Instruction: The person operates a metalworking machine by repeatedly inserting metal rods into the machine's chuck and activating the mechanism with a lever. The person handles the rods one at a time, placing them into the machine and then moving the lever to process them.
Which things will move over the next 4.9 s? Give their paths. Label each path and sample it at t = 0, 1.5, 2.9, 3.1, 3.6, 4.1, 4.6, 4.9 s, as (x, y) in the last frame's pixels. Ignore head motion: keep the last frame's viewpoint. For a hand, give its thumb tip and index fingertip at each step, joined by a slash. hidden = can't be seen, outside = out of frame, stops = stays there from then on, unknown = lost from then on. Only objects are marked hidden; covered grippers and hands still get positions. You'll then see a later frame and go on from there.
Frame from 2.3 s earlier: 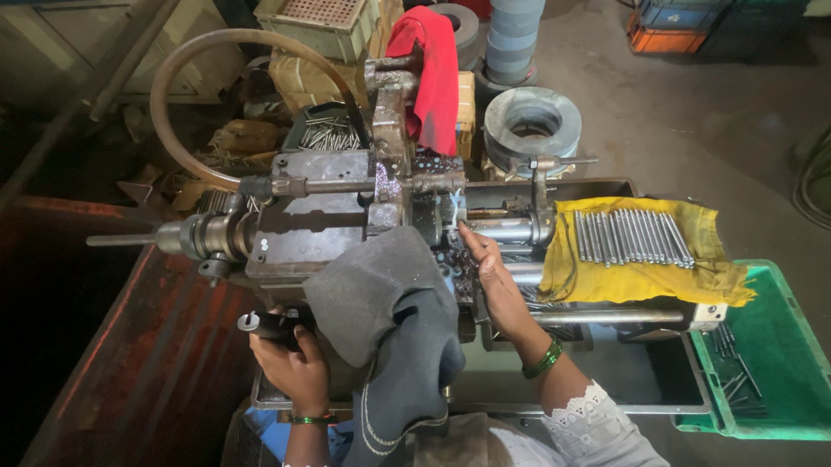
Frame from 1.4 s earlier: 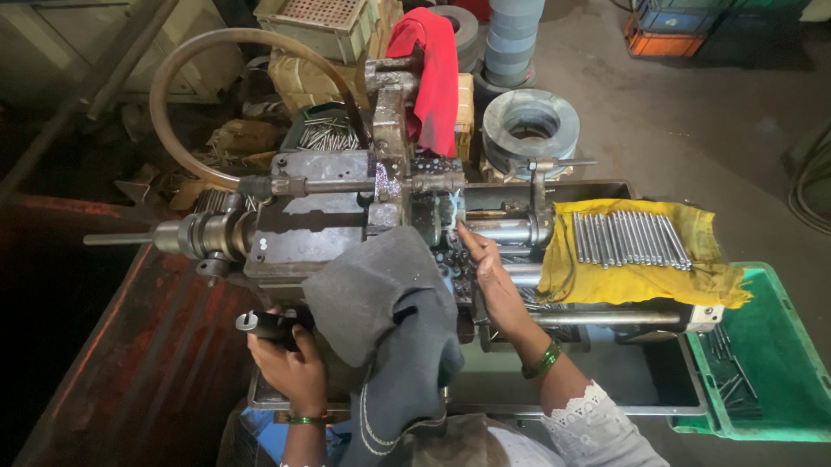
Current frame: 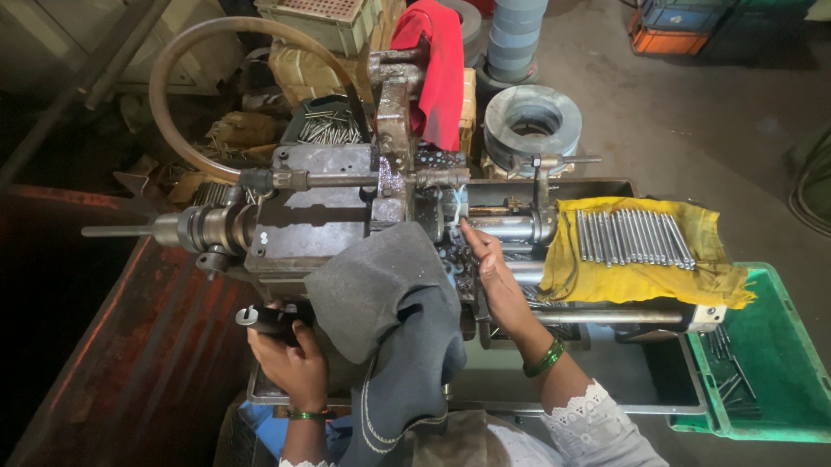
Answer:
thin steel rod: (579, 236) (579, 236) (579, 236) (582, 228) (482, 233) stops
right hand: (491, 256)/(462, 224) (490, 254)/(461, 221) (594, 222)/(605, 210) (583, 227)/(594, 213) (484, 235)/(484, 232) stops

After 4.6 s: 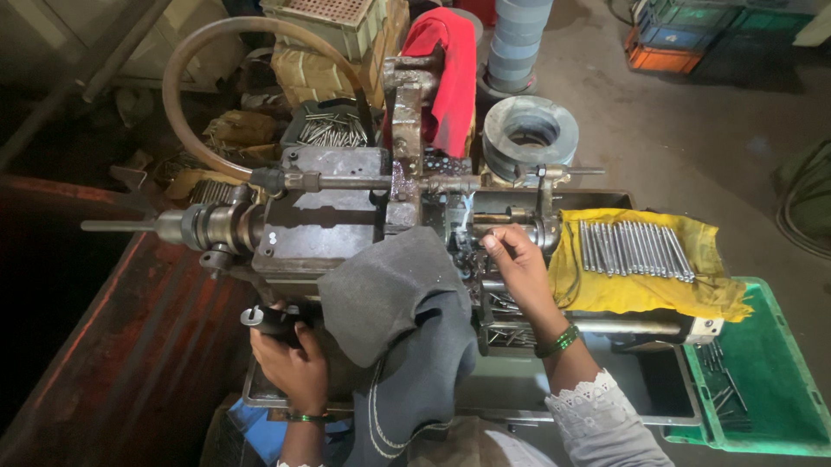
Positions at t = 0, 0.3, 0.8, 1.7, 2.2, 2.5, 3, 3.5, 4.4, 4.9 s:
thin steel rod: (483, 235) (485, 235) (482, 236) (484, 236) (484, 237) (484, 237) (481, 237) (462, 227) (497, 230) (465, 231)
right hand: (486, 241)/(486, 244) (487, 241)/(486, 242) (486, 241)/(488, 245) (487, 243)/(487, 245) (487, 243)/(487, 246) (485, 245)/(487, 246) (484, 244)/(487, 246) (465, 224)/(470, 229) (518, 215)/(510, 210) (489, 234)/(481, 217)

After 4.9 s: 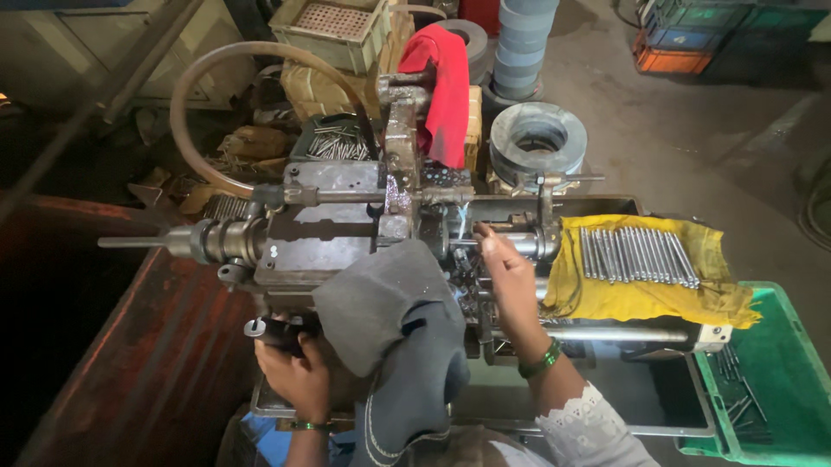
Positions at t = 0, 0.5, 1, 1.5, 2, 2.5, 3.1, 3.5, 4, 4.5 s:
right hand: (488, 244)/(480, 227) (493, 251)/(462, 236) (503, 266)/(469, 242) (500, 271)/(469, 243) stops

